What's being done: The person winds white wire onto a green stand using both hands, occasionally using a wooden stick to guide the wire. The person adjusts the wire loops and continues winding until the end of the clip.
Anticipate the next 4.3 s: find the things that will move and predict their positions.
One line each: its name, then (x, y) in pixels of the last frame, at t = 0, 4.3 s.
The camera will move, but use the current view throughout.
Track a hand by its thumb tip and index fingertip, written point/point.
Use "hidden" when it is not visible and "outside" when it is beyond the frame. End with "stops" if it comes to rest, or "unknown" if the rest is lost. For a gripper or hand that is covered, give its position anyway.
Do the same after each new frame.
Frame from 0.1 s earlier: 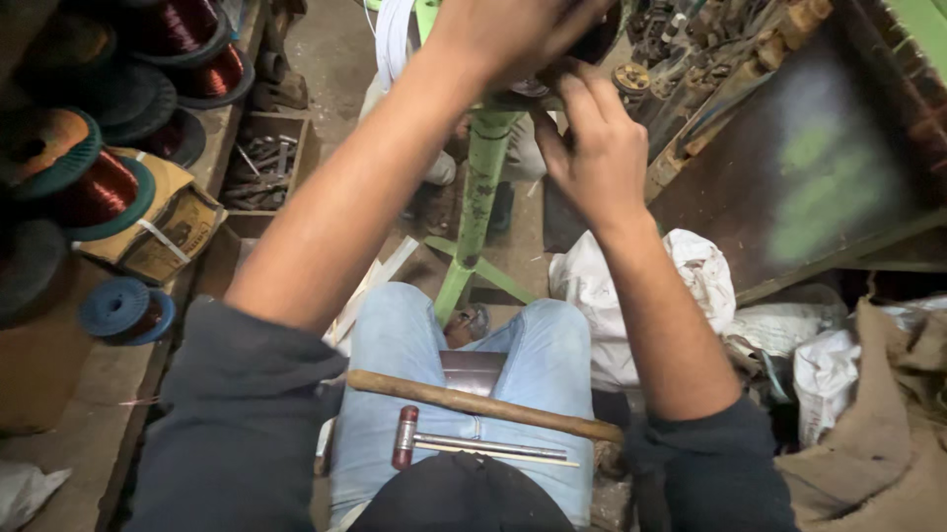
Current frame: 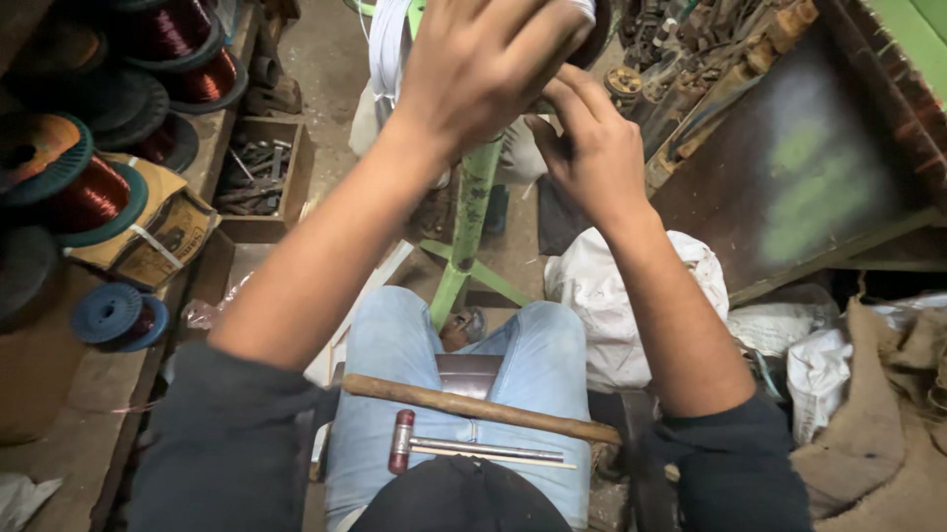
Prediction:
cylindrical motor stator on green swivel mount: (589, 33) (574, 46)
left hand: (546, 55)/(550, 28) (519, 91)/(526, 53)
right hand: (530, 119)/(540, 80) (524, 111)/(523, 92)

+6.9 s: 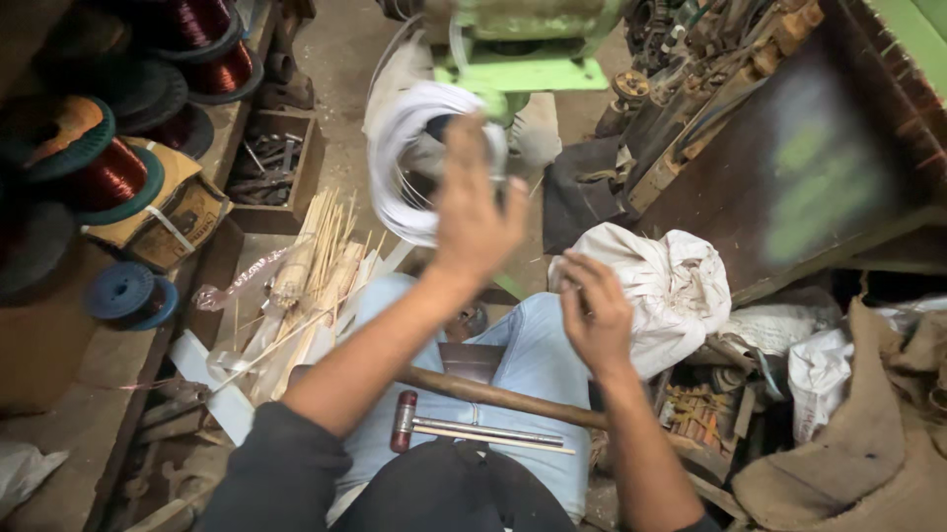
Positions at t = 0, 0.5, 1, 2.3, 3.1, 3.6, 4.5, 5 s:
cylindrical motor stator on green swivel mount: (525, 22) (490, 36) (494, 6) (496, 2) outside outside (564, 3) outside
left hand: (514, 179)/(472, 114) (519, 134)/(526, 87) (485, 81)/(488, 65) (493, 100)/(494, 39) (492, 106)/(493, 53) (485, 108)/(492, 81) outside (507, 4)/outside
right hand: (564, 283)/(562, 264) (543, 134)/(528, 83) (522, 92)/(518, 42) (493, 41)/(503, 39) (508, 97)/(514, 53) (507, 111)/(517, 70) (539, 113)/(550, 71) (536, 107)/(541, 80)

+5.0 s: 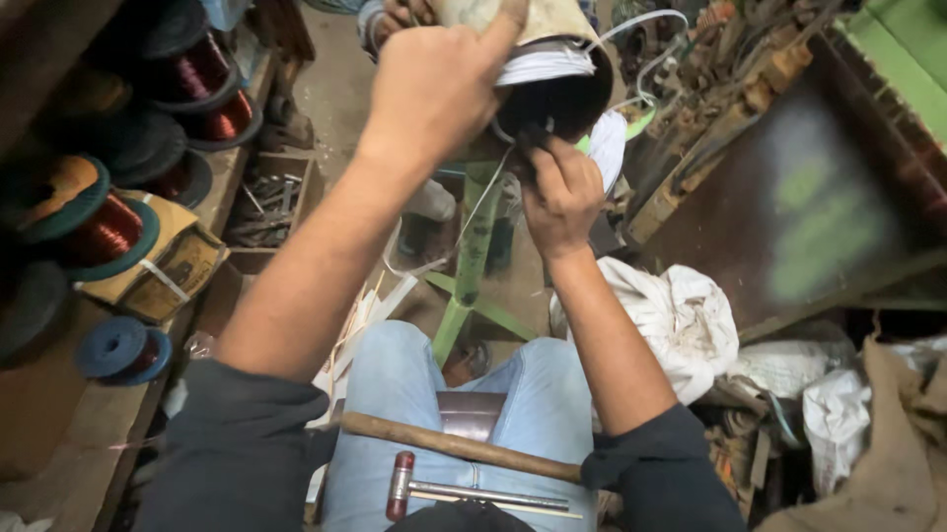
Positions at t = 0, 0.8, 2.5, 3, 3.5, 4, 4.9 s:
cylindrical motor stator on green swivel mount: (545, 66) hidden (501, 154) (499, 140) (498, 127) (497, 115) (491, 127)
thin wooden stick: (496, 505) (496, 505) (586, 334) (538, 236) (520, 179) (526, 168) (551, 183)
left hand: (490, 72)/outside (402, 340)/(397, 305) (469, 190)/(446, 162) unknown
right hand: (525, 167)/(528, 142) (551, 429)/(554, 405) (573, 336)/(585, 339) (524, 232)/(524, 223) (515, 150)/(514, 143) (533, 148)/(525, 135) (528, 98)/(534, 94)

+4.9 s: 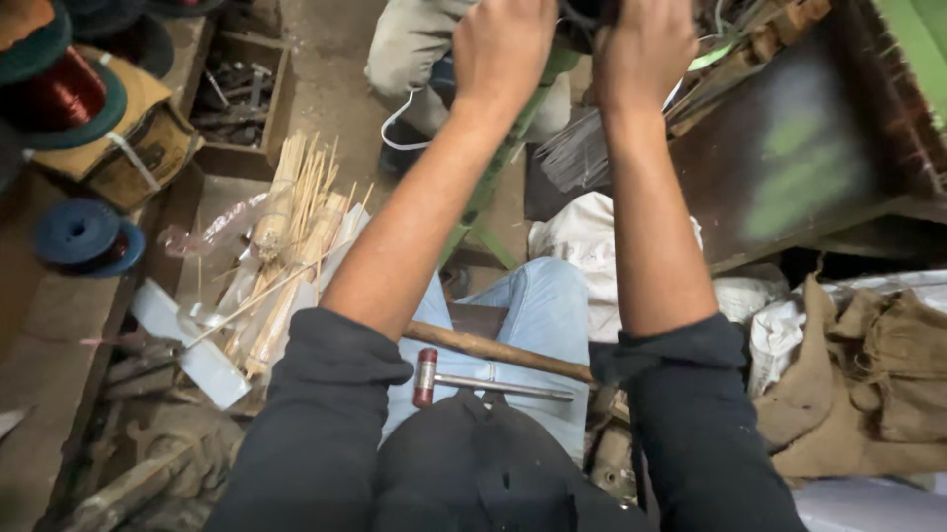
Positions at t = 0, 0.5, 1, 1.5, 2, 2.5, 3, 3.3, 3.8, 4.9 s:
cylindrical motor stator on green swivel mount: (583, 18) (603, 18) (608, 10) (601, 15) (606, 16) (592, 5) (592, 2) (590, 3) (607, 1) (595, 14)
thin wooden stick: (655, 81) (684, 90) (613, 40) (569, 27) (576, 19) hidden hidden hidden hidden hidden
left hand: outside outside outside outside outside outside outside outside (565, 53)/(581, 31) outside
right hand: outside (644, 115)/(723, 68) (621, 76)/(642, 75) (555, 71)/(570, 67) (570, 56)/(577, 46) (565, 22)/(573, 6) (548, 47)/outside (576, 85)/(593, 19) (573, 290)/(569, 269) (564, 295)/(559, 286)

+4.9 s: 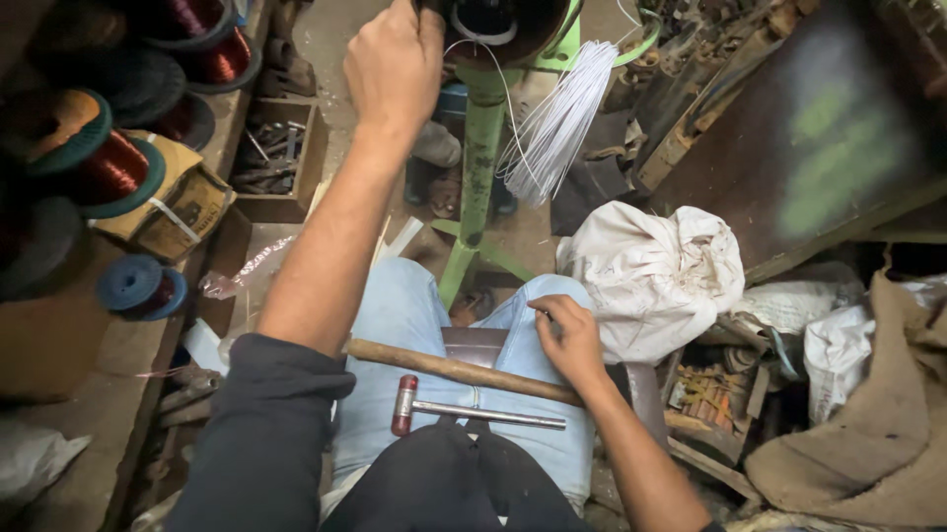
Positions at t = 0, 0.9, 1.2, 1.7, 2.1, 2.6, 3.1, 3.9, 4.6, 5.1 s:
left hand: (433, 5)/(415, 16) (454, 19)/(436, 32) (430, 79)/(417, 82) (367, 216)/(362, 225) (381, 224)/(372, 233) (390, 231)/(377, 240) stops
right hand: (540, 314)/(533, 305) (548, 314)/(547, 302) (554, 316)/(550, 305) (612, 261)/(619, 253) (604, 271)/(608, 268) (597, 273)/(601, 269) (602, 188)/(608, 184) (630, 66)/(642, 52) (630, 39)/(630, 40) (615, 50)/(620, 18)

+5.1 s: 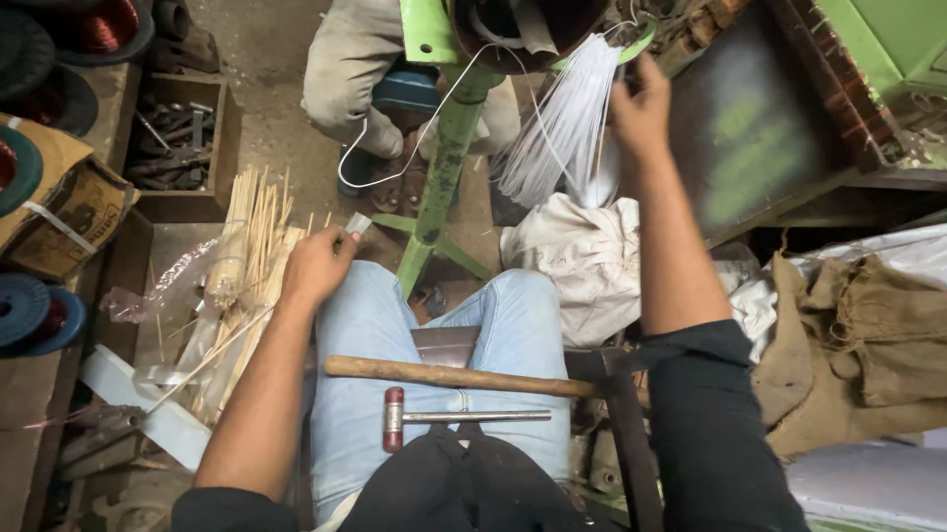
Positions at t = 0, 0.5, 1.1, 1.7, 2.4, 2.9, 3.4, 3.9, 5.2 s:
small white wire coil: (595, 126) (658, 92) (518, 311) (476, 327) (483, 337) (469, 320) (477, 344) (476, 354) (489, 312)
left hand: (359, 233)/(349, 239) (367, 239)/(355, 242) (452, 351)/(476, 305) (402, 293)/(447, 293) (386, 331)/(425, 376) (391, 354)/(442, 403) (385, 366)/(423, 436) (385, 295)/(439, 329) (452, 261)/(489, 269)
right hand: (604, 58)/(607, 27) (686, 19)/outside (581, 352)/(561, 353) (476, 398)/(474, 375) (483, 421)/(494, 407) (490, 422)/(497, 403) (496, 469)/(511, 445) (539, 402)/(530, 392) (507, 242)/(501, 210)

